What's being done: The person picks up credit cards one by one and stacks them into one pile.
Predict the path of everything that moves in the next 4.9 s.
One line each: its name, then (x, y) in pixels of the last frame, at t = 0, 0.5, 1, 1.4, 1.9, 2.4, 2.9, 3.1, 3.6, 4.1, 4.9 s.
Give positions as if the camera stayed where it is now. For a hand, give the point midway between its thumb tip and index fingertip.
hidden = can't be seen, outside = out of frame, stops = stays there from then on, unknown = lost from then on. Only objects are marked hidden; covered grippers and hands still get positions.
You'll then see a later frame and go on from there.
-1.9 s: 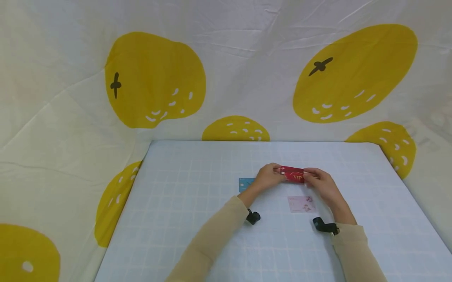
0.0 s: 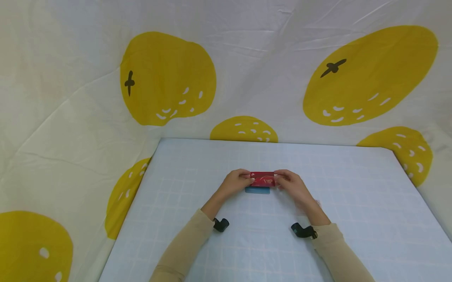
right hand: (275, 175) (272, 179) (271, 181) (270, 181) (268, 181) (268, 181) (269, 182) (269, 182) (269, 182) (269, 182) (277, 184)

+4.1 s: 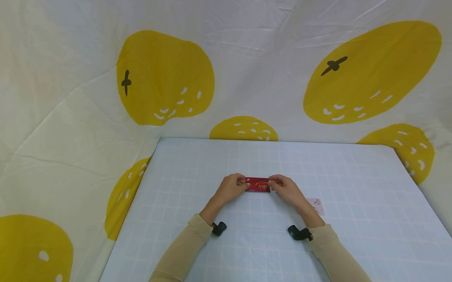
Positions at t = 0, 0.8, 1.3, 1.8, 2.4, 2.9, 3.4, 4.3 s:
left hand: (247, 183) (251, 188) (270, 195) (293, 202) (303, 205) (300, 207) stops
right hand: (269, 182) (278, 184) (294, 188) (313, 191) (323, 198) (321, 205) stops

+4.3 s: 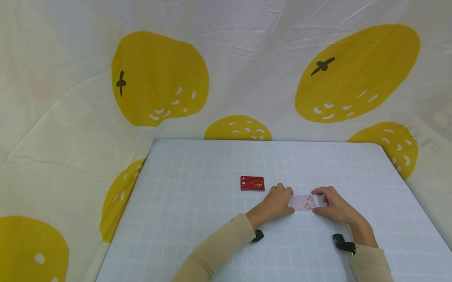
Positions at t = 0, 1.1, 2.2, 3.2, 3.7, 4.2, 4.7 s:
pink floral card: (303, 203) (303, 202) (302, 198) (278, 184) (263, 180) (254, 179) (252, 181)
left hand: (294, 206) (293, 205) (296, 202) (271, 184) (254, 179) (245, 179) (242, 180)
right hand: (314, 203) (314, 200) (317, 193) (295, 180) (279, 175) (270, 176) (267, 178)

